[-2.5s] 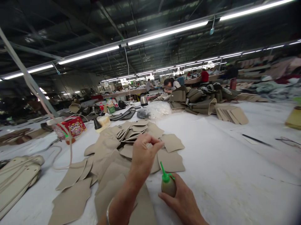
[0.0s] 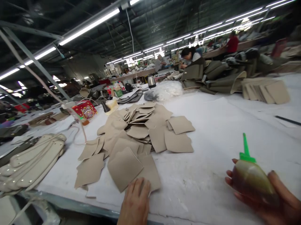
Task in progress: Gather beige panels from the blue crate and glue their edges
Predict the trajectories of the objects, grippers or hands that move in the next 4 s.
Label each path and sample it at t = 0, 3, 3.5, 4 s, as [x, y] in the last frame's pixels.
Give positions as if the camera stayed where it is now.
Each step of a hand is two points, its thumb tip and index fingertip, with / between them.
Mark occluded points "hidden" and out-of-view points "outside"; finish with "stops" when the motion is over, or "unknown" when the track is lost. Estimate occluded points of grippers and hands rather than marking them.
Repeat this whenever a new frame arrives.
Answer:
glue squeeze bottle with green nozzle: [252, 179] outside [291, 177] [274, 179]
beige panel: [148, 174] hidden hidden [174, 167]
right hand: [269, 174]/[244, 168] outside outside/[273, 167] [285, 180]/[266, 166]

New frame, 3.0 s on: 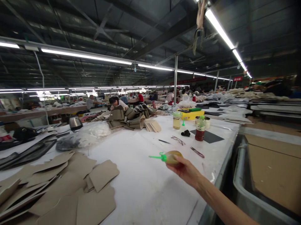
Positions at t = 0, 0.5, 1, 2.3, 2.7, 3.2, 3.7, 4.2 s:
glue squeeze bottle with green nozzle: [173, 158] [152, 191] [147, 199] [129, 221] [131, 224] outside outside outside
right hand: [174, 157]/[171, 154] [153, 186]/[148, 187] [147, 198]/[147, 188] outside/[127, 204] outside/[129, 207] outside/[133, 211] outside/[133, 221] outside

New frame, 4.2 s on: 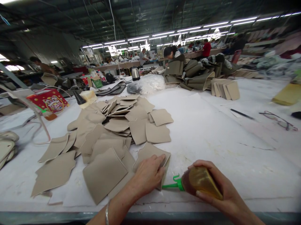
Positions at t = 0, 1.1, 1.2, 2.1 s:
glue squeeze bottle with green nozzle: [200, 182] [198, 180] [199, 177] [205, 163]
right hand: [197, 186]/[196, 165] [198, 186]/[195, 164] [197, 182]/[196, 162] [201, 168]/[205, 153]

